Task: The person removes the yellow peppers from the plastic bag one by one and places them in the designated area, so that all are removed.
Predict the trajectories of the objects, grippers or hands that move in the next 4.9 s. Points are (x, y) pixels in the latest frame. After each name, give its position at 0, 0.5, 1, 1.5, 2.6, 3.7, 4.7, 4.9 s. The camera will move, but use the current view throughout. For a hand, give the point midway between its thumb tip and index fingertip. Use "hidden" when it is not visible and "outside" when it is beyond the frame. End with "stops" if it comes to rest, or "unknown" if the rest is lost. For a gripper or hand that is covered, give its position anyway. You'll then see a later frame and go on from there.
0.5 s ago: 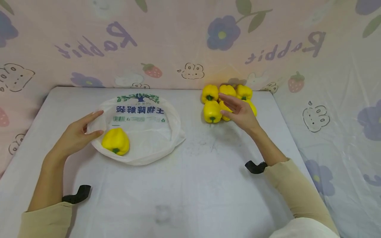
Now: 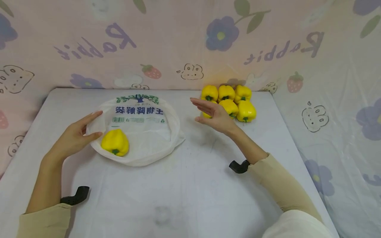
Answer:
yellow bell pepper: (115, 143) (115, 143) (115, 143) (115, 143) (114, 142) (124, 125) (160, 113) (168, 113)
right hand: (195, 109) (173, 113) (147, 122) (126, 131) (113, 137) (125, 120) (162, 107) (169, 108)

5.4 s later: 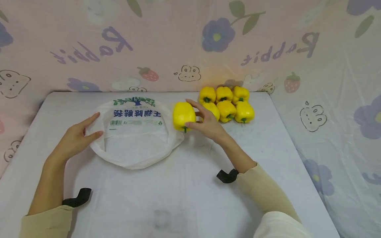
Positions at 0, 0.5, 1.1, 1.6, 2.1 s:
yellow bell pepper: (184, 116) (200, 120) (216, 129) (217, 131) (218, 133)
right hand: (187, 112) (204, 117) (219, 124) unknown

